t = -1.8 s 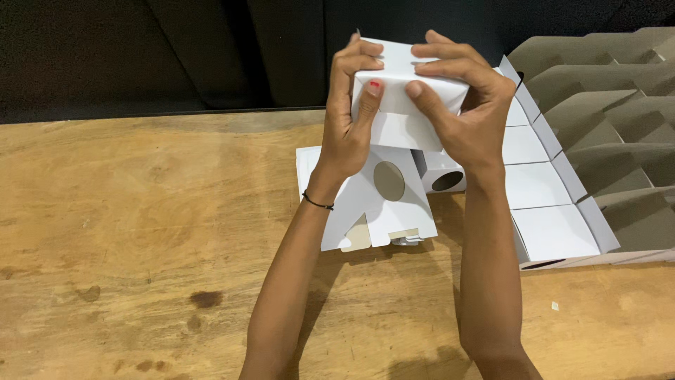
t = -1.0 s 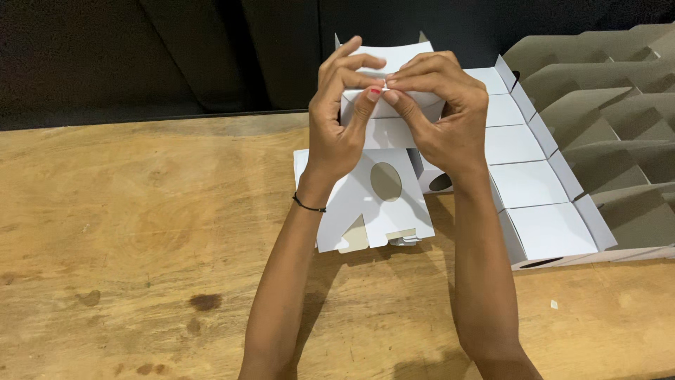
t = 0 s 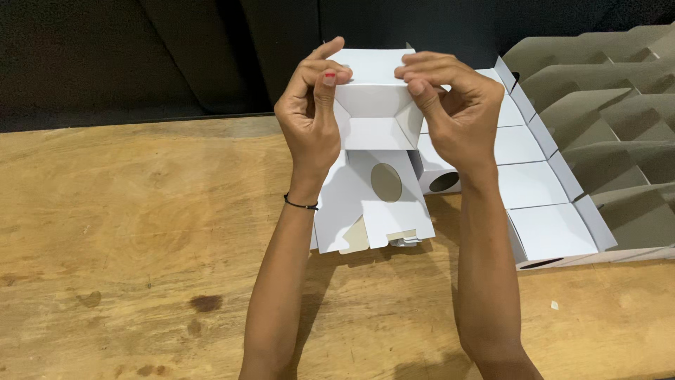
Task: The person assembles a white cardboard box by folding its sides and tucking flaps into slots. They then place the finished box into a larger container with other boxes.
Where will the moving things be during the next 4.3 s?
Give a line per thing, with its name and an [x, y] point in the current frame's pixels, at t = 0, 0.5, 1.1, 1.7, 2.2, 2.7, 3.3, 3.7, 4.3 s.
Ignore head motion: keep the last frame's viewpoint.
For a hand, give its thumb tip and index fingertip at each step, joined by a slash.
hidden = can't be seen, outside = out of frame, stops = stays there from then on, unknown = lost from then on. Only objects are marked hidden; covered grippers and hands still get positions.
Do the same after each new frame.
white cardboard box with round hole: [377, 99] [380, 96] [408, 62] [381, 69] [390, 87] [411, 95] [395, 91] [394, 91] [376, 86]
left hand: [328, 76]/[348, 87] [343, 82]/[357, 91] [382, 126]/[404, 99] [338, 97]/[310, 21] [358, 86]/[378, 54] [383, 100]/[397, 90] [363, 95]/[363, 96] [364, 99]/[362, 90] [355, 98]/[303, 104]
right hand: [411, 83]/[408, 89] [407, 83]/[413, 89] [454, 94]/[428, 53] [359, 164]/[438, 57] [372, 156]/[467, 23] [520, 76]/[481, 67] [416, 110]/[443, 81] [409, 111]/[434, 51] [373, 131]/[384, 64]

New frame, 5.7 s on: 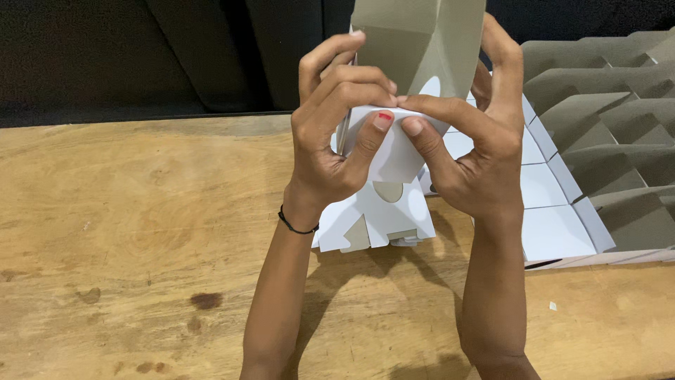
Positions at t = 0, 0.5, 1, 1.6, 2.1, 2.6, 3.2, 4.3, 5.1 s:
white cardboard box with round hole: [401, 106] [404, 107] [405, 115] [405, 124] [401, 127] [409, 131] [418, 136] [418, 87] [443, 111]
left hand: [386, 113]/[395, 112] [396, 119]/[397, 129] [396, 122]/[390, 142] [387, 117]/[389, 146] [381, 117]/[386, 145] [409, 128]/[395, 156] [403, 144]/[385, 133] [426, 157]/[353, 34] [431, 166]/[454, 95]
right hand: [409, 117]/[394, 107] [413, 114]/[405, 109] [425, 118]/[421, 127] [438, 118]/[427, 127] [435, 130]/[426, 134] [427, 127]/[422, 135] [476, 109]/[447, 111] [500, 131]/[506, 33] [483, 87]/[487, 74]

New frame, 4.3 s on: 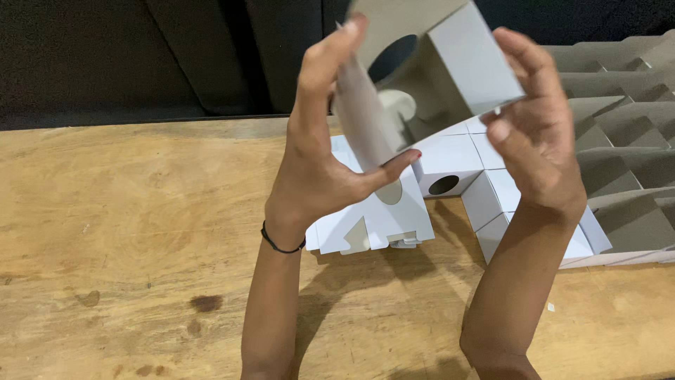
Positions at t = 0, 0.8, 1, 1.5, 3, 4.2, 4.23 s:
white cardboard box with round hole: [417, 90] [441, 114] [432, 96] [435, 103] [379, 174] [419, 128] [419, 127]
left hand: [424, 158]/[353, 39] [429, 167]/[452, 98] [427, 155]/[422, 70] [463, 173]/[405, 81] [377, 174]/[260, 18] [406, 134]/[397, 150] [408, 135]/[401, 148]
right hand: [497, 132]/[502, 38] [480, 90]/[484, 77] [494, 87]/[522, 41] [464, 114]/[450, 107] [383, 198]/[384, 135] [431, 126]/[433, 132] [431, 128]/[435, 136]

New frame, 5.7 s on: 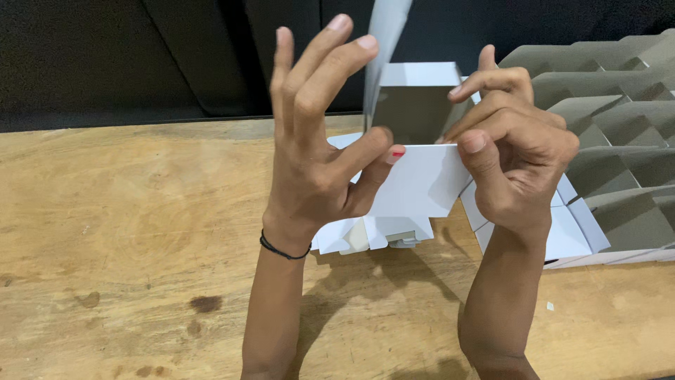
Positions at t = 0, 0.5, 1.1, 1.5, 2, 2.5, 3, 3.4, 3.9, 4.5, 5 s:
white cardboard box with round hole: [417, 146] [414, 136] [398, 149] [409, 137] [403, 150] [364, 206] [382, 173] [391, 216] [404, 219] [425, 242] [399, 204]
left hand: [395, 148]/[385, 150] [404, 145]/[383, 157] [394, 188]/[318, 19] [416, 214]/[341, 30] [399, 211]/[356, 36] [300, 186]/[340, 136] [312, 179]/[316, 108] [339, 190]/[387, 136] [387, 123]/[392, 112] [396, 151]/[405, 147] [401, 153]/[414, 151]
right hand: [466, 138]/[454, 161] [465, 134]/[447, 152] [441, 160]/[425, 157] [421, 186]/[432, 190] [495, 174]/[467, 123] [487, 224]/[492, 76] [500, 160]/[497, 61] [522, 120]/[543, 100] [450, 131]/[468, 101] [445, 137]/[441, 144] [413, 155]/[428, 139]

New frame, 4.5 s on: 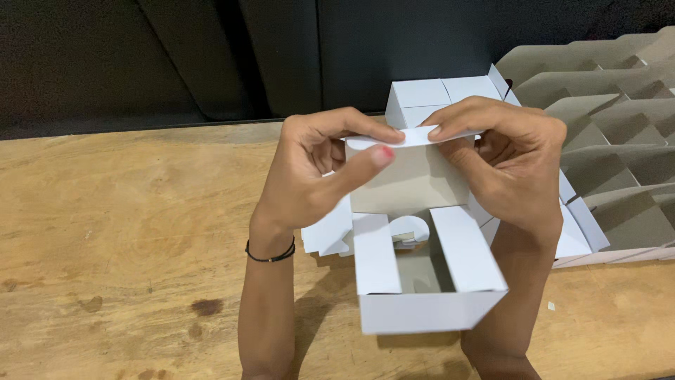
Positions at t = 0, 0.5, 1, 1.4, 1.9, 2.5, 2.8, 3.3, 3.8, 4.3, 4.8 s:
white cardboard box with round hole: [420, 243] [394, 205] [386, 205] [390, 208] [389, 207] [401, 202] [405, 196] [372, 173] [392, 162] [399, 138] [395, 157]
left hand: [389, 153]/[399, 148] [395, 155]/[408, 152] [396, 147]/[385, 165] [390, 133]/[396, 144] [365, 122]/[390, 130] [359, 107]/[354, 157] [365, 108]/[394, 122] [307, 75]/[350, 106] [369, 113]/[378, 107] [333, 114]/[354, 48] [378, 185]/[339, 50]
right hand: [439, 138]/[435, 145] [407, 157]/[422, 140] [400, 148]/[406, 151] [411, 128]/[421, 139] [437, 125]/[440, 132] [479, 110]/[455, 113] [471, 105]/[448, 121] [398, 153]/[392, 143] [416, 121]/[411, 115] [445, 93]/[443, 81] [459, 149]/[441, 107]

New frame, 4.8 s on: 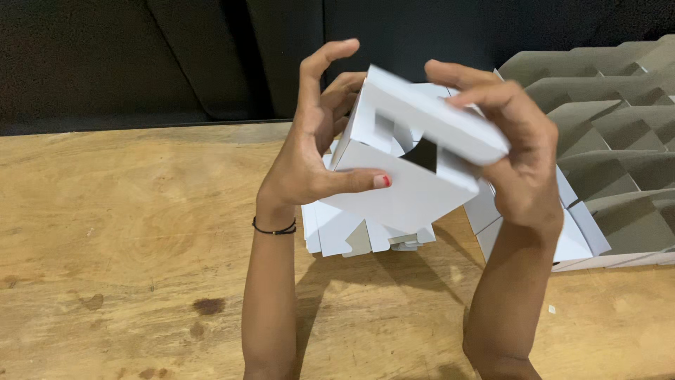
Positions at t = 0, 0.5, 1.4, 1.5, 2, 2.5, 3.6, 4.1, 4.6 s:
white cardboard box with round hole: [406, 158] [395, 166] [406, 170] [406, 171] [404, 170] [402, 160] [398, 133] [410, 135] [407, 134]
left hand: [389, 185]/[352, 52] [399, 197]/[390, 109] [398, 206]/[393, 116] [400, 208]/[393, 116] [397, 203]/[389, 113] [392, 183]/[385, 104] [389, 171]/[368, 96] [392, 169]/[372, 77] [393, 160]/[381, 113]
right hand: [470, 151]/[452, 110] [439, 151]/[451, 141] [448, 186]/[439, 174] [449, 184]/[442, 169] [444, 193]/[437, 168] [470, 166]/[454, 149] [482, 151]/[497, 133] [494, 140]/[513, 133] [484, 152]/[505, 146]

